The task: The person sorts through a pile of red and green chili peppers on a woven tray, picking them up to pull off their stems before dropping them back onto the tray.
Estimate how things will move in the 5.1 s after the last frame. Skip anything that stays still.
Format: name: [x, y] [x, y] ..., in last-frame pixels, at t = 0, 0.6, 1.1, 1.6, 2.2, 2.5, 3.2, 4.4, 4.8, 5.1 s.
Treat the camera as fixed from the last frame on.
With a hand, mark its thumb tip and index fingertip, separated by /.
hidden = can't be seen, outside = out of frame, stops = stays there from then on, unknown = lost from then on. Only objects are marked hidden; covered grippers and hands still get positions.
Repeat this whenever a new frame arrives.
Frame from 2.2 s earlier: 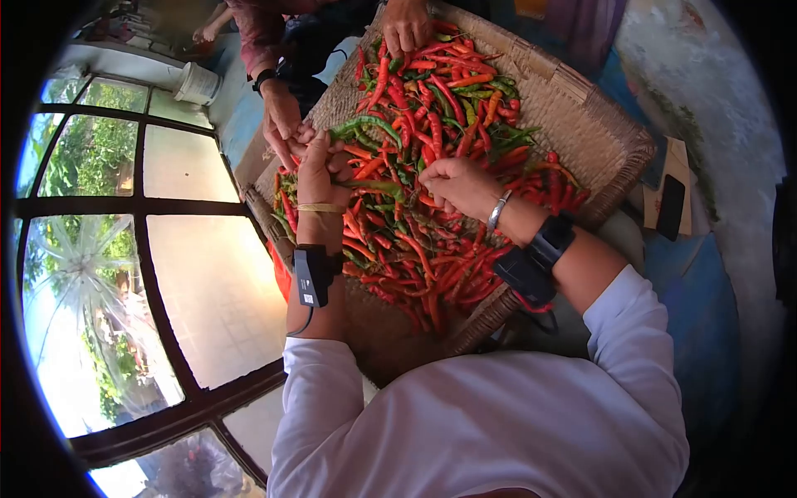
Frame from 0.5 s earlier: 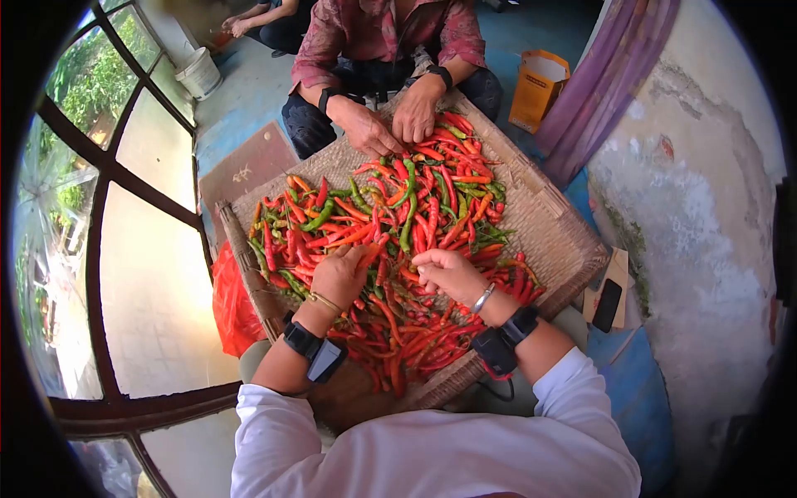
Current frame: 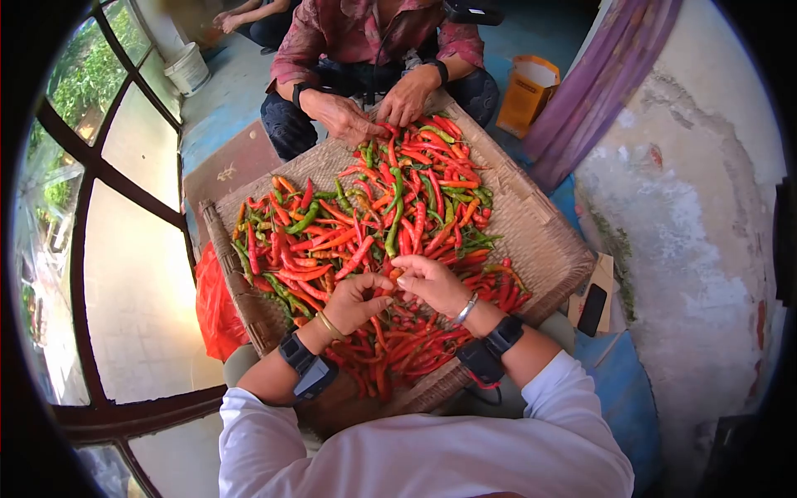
orange chili pepper: [384, 291] [387, 300] [391, 195] [377, 181] [377, 181] [377, 181] [377, 181] hidden hidden hidden
red chili pepper: [357, 255] [357, 255] [357, 255] [357, 255] [358, 252] [374, 255] [410, 194] stops
light green chili pepper: hidden hidden hidden hidden hidden hidden hidden hidden [363, 254] [383, 284]
left hand: [388, 300]/[391, 288] [377, 283]/[379, 279] [363, 269]/[369, 265] [380, 291]/[381, 283] [357, 271]/[343, 262] [368, 274]/[357, 267] [361, 272]/[364, 255] [316, 256]/[305, 248] [371, 271]/[367, 270] [375, 278]/[376, 272]
right hand: [400, 281]/[394, 264] [413, 294]/[410, 284] [428, 242]/[426, 210] [398, 300]/[402, 307] [412, 265]/[405, 260] [408, 269]/[402, 265] [436, 233]/[432, 221] [433, 236]/[433, 224] [393, 292]/[388, 279] [394, 310]/[397, 307]

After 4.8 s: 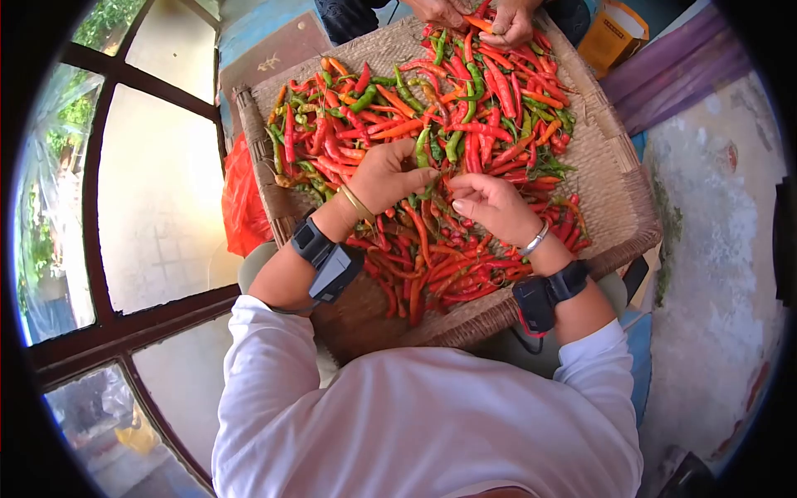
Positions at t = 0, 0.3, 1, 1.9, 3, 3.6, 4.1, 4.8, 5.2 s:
light green chili pepper: [422, 152] [439, 190] [466, 163] [465, 91] stops
long orange chili pepper: hidden hidden hidden hidden [447, 204] [462, 173] [491, 104] stops
orange-red chili pepper: hidden hidden hidden hidden hidden hidden hidden [409, 191] [429, 210]
long red chili pepper: hidden hidden hidden hidden hidden hidden hidden [377, 145] [403, 158]
left hand: [434, 172]/[429, 170] [438, 181]/[440, 175] [429, 205]/[448, 188] [421, 190]/[422, 165] [458, 224]/[460, 180] [415, 189]/[419, 159] [373, 168]/[376, 162] [396, 154]/[389, 152] [376, 125]/[378, 131]
right hand: [456, 202]/[451, 186] [453, 224]/[456, 221] [476, 184]/[471, 193] [470, 198]/[461, 194] [459, 200]/[462, 193] [504, 167]/[503, 175] [479, 168]/[472, 160] [399, 203]/[396, 195] [432, 192]/[409, 197]

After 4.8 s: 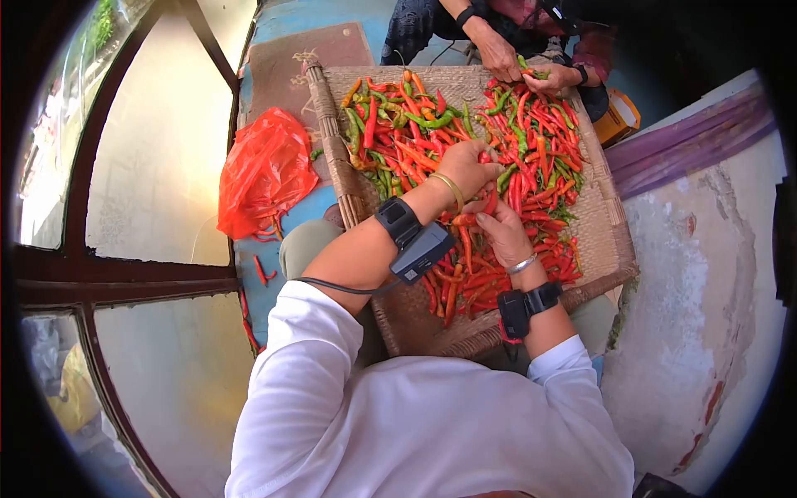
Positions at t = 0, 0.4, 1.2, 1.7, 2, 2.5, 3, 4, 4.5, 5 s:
orange-red chili pepper: [491, 202] [516, 217] hidden hidden hidden hidden hidden hidden hidden hidden
long red chili pepper: [487, 158] [493, 176] [484, 197] hidden hidden hidden hidden hidden hidden hidden
red chili pepper: hidden hidden hidden hidden hidden [493, 209] [521, 193] hidden hidden hidden
small green chili pepper: hidden hidden hidden hidden hidden hidden hidden [496, 204] [545, 177] hidden
left hand: [501, 169]/[494, 167] [484, 143]/[480, 148] [487, 162]/[495, 167] [452, 202]/[458, 192] [453, 212]/[458, 204] [491, 218]/[495, 195] [484, 172]/[472, 156] [493, 213]/[495, 200] [454, 168]/[454, 156] [463, 169]/[464, 163]
right hand: [481, 209]/[476, 203] [524, 204]/[500, 204] [473, 218]/[471, 228] [580, 152]/[567, 147] [498, 206]/[487, 203] [502, 205]/[491, 211] [549, 195]/[537, 192] [505, 200]/[499, 210] [558, 193]/[542, 181] [512, 199]/[498, 200]

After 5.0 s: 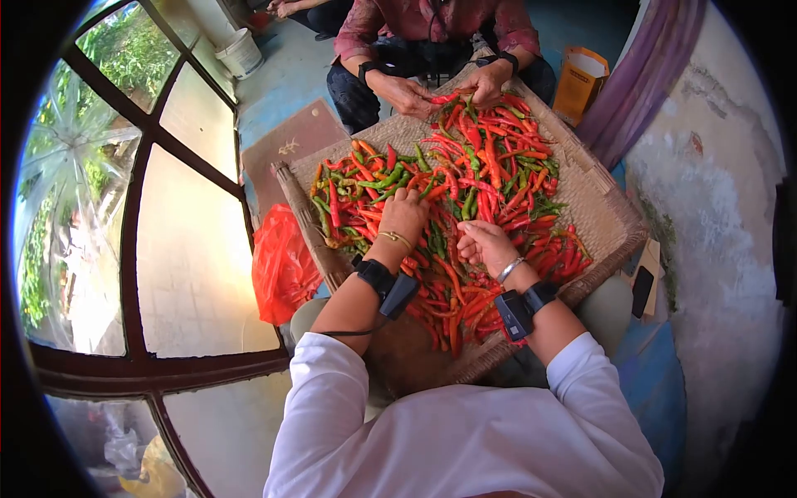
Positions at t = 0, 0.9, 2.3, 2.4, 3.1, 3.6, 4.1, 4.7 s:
orange-red chili pepper: hidden hidden hidden hidden [462, 264] [483, 159] stops
thick red chili pepper: hidden hidden hidden hidden hidden hidden [451, 234] [471, 224]
left hand: [419, 212]/[419, 207] [445, 231]/[441, 227] [450, 238]/[448, 231] [453, 236]/[451, 230] [396, 215]/[395, 209] [397, 211]/[394, 205] [449, 248]/[453, 221] [417, 234]/[420, 216]
right hand: [468, 223]/[459, 228] [451, 247]/[448, 256] [441, 259]/[439, 250] [442, 256]/[440, 249] [460, 242]/[463, 254] [471, 221]/[462, 225] [456, 228]/[455, 238] [490, 203]/[478, 207]

